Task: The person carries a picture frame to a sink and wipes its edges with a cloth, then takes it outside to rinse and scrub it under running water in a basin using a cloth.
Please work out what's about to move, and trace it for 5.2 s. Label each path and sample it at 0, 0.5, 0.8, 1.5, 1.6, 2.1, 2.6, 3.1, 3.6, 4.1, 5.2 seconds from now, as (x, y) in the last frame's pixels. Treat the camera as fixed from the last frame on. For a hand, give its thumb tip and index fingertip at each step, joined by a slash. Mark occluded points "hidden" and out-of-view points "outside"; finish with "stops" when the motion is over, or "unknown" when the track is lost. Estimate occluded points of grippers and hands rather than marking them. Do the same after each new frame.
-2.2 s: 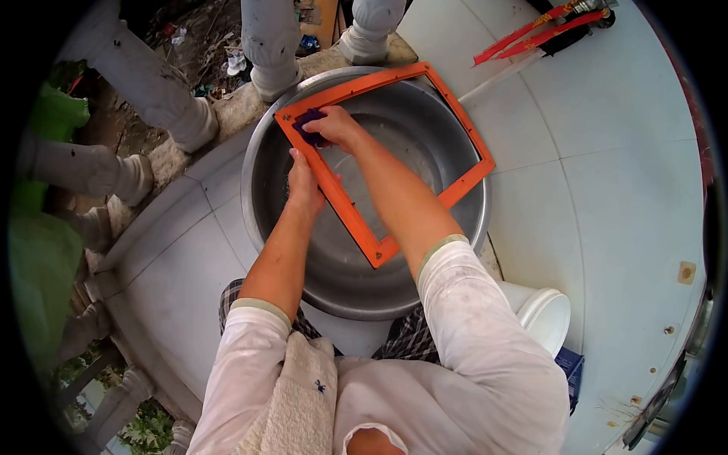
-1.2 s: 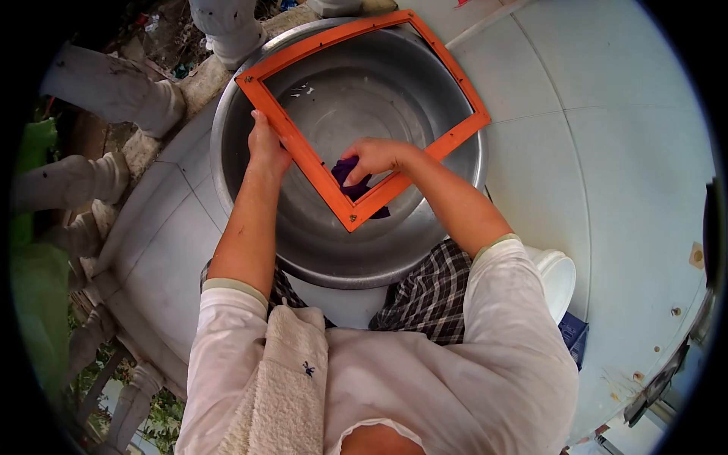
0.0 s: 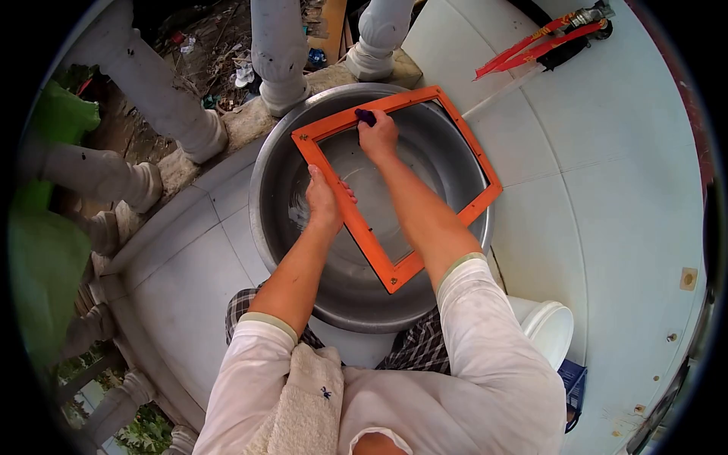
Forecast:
orange picture frame: (398, 180) (399, 184) (399, 186) (397, 183) (398, 185) (404, 185) (408, 188) (416, 201) (419, 200) (424, 200) (418, 208)
purple cloth: (365, 116) (312, 129) (350, 110) (319, 172) (311, 152) (327, 177) (309, 145) (428, 163) (404, 123) (421, 122) (452, 112)
left hand: (309, 166)/(335, 176) (312, 164)/(337, 174) (314, 164)/(339, 173) (284, 159)/(334, 149) (290, 158)/(339, 153) (291, 161)/(335, 156) (333, 173)/(339, 179) (342, 183)/(341, 189) (343, 184)/(341, 190) (347, 189)/(345, 195) (338, 200)/(335, 210)
right hand: (355, 125)/(359, 116) (316, 128)/(309, 119) (352, 116)/(354, 108) (333, 179)/(317, 174) (321, 159)/(307, 153) (345, 188)/(326, 182) (321, 144)/(310, 132) (422, 122)/(416, 111) (389, 126)/(383, 119) (400, 124)/(398, 121) (441, 112)/(441, 110)

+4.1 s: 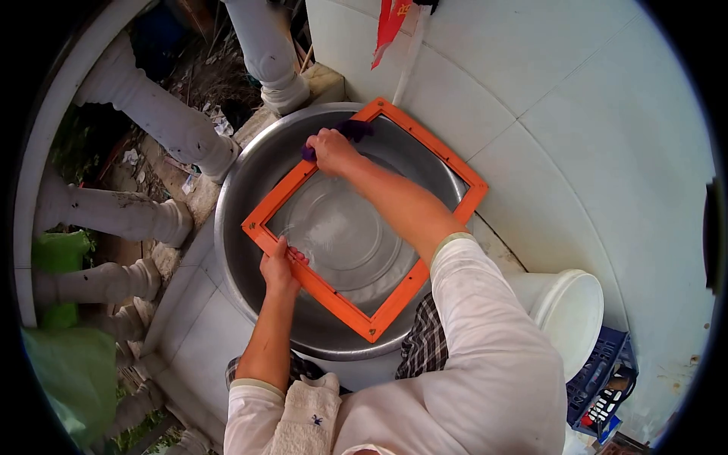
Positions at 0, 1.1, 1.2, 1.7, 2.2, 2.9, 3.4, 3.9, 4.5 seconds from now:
purple cloth: (339, 136) (376, 107) (375, 109) (396, 133) (393, 139) (374, 119) (391, 132) (385, 160) (403, 162)
left hand: (283, 237)/(284, 242) (278, 251)/(281, 259) (277, 250)/(281, 259) (268, 246)/(272, 253) (274, 241)/(278, 248) (273, 243)/(278, 249) (275, 240)/(281, 247) (275, 244)/(280, 250) (281, 240)/(287, 247)
right hand: (318, 149)/(316, 146) (364, 112)/(365, 110) (364, 118)/(364, 116) (400, 106)/(397, 103) (368, 145)/(367, 141) (375, 133)/(380, 128) (398, 141)/(401, 130) (382, 129)/(385, 122) (417, 149)/(420, 144)

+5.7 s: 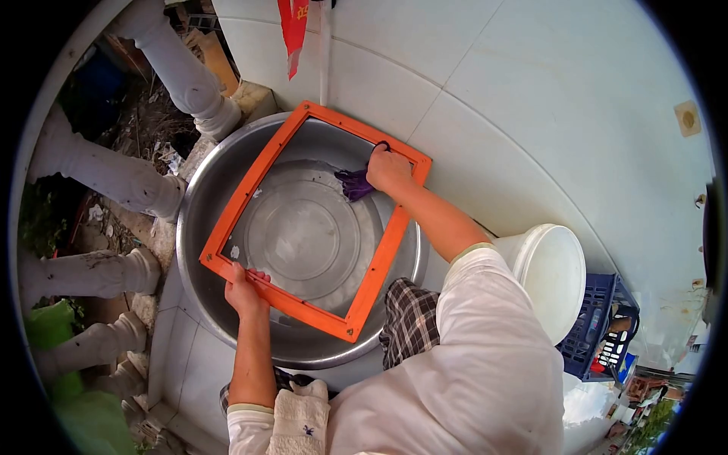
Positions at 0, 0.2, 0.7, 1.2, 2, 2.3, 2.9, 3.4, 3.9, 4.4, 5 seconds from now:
orange picture frame: (316, 221) (317, 221) (315, 222) (305, 234) (302, 227) (308, 225) (304, 223) (310, 221) (311, 223) stops
purple cloth: (357, 182) (371, 195) (382, 197) (364, 243) (350, 142) (367, 149) (319, 116) (400, 159) (389, 158) (429, 189) (414, 167)
left hand: (235, 262)/(243, 268) (236, 263)/(244, 268) (232, 263)/(241, 269) (229, 261)/(235, 266) (212, 269)/(226, 276) (218, 263)/(231, 271) (217, 263)/(229, 270) (217, 258)/(229, 265) (219, 255)/(229, 262) (217, 255)/(227, 263) (215, 262)/(226, 269)
right hand: (379, 167)/(389, 148) (388, 172)/(398, 160) (402, 168)/(403, 172) (377, 230)/(381, 235) (339, 117)/(344, 112) (375, 139)/(375, 138) (332, 120)/(321, 115) (407, 151)/(405, 149) (395, 163)/(391, 149) (436, 183)/(432, 181) (416, 155)/(413, 145)

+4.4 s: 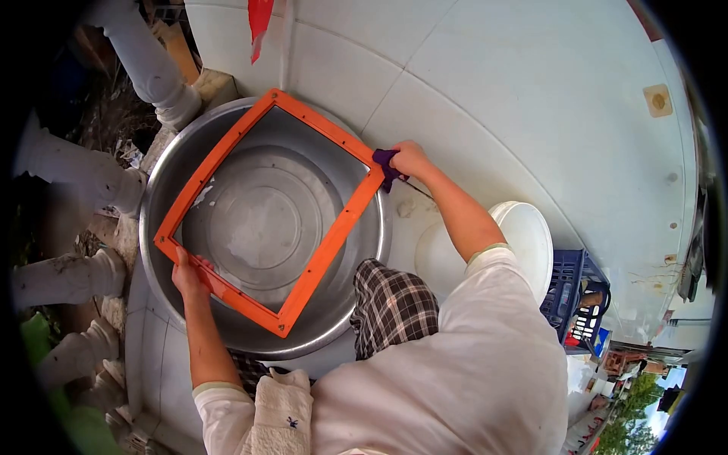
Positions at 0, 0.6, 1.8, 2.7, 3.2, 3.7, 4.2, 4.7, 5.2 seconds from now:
orange picture frame: (271, 210) (267, 211) (224, 240) (206, 245) (215, 244) (206, 246) (157, 237) (228, 132) (234, 42)
purple cloth: (388, 166) (373, 142) (321, 139) (191, 268) (210, 285) (331, 248) (298, 238) stops
left hand: (178, 246)/(189, 254) (177, 254)/(188, 261) (129, 273)/(145, 278) (128, 290)/(150, 279) (137, 268)/(160, 267) (121, 259)/(150, 260) (114, 177)/(133, 201) (177, 79)/(194, 100) (198, 15)/(222, 25)
right hand: (396, 162)/(392, 160) (375, 133)/(372, 123) (321, 129)/(317, 120) (189, 290)/(174, 276) (208, 291)/(197, 284) (327, 247)/(317, 231) (242, 66)/(250, 68) outside outside

